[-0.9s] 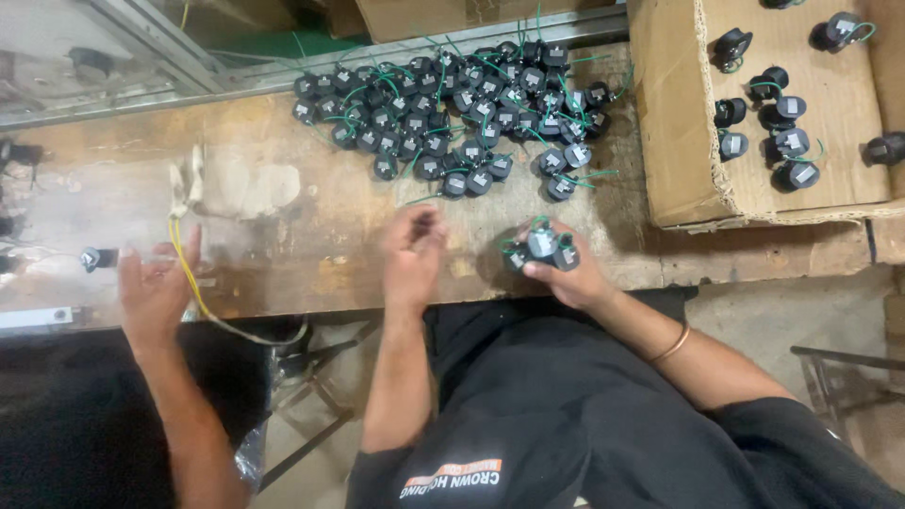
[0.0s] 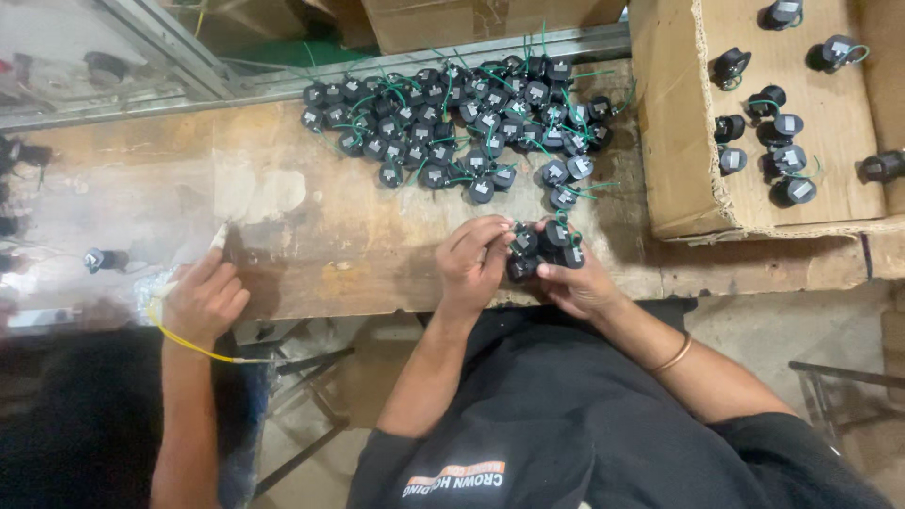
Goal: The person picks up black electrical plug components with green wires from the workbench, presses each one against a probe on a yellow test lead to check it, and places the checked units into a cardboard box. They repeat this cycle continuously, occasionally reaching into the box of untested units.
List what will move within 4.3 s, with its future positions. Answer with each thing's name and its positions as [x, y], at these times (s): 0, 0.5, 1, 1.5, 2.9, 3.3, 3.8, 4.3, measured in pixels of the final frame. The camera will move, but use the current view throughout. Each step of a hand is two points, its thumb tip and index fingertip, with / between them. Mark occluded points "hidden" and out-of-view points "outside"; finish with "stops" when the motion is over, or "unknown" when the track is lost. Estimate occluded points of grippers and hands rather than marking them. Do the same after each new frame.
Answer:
bunch of black plug components with green wires: [544, 247] [548, 248] [547, 251] [534, 253] [777, 174] [766, 190] stops
black plug component with green wire: [436, 175] [436, 175] [436, 180] [508, 268] hidden hidden hidden hidden
black plug component with green wire: hidden hidden hidden hidden hidden [410, 212] [523, 279] [513, 288]
left hand: [511, 233]/[505, 226] [515, 265]/[502, 255] [463, 197]/[455, 178] [496, 240]/[495, 231] [418, 209]/[399, 185] [425, 206]/[413, 195] [521, 258]/[529, 248] [514, 272]/[496, 270]
right hand: [541, 271]/[540, 226] [541, 274]/[549, 231] [546, 271]/[541, 227] [531, 274]/[519, 217] [771, 201]/[787, 153] [703, 246]/[716, 235] [517, 297]/[515, 276] [511, 309]/[506, 279]

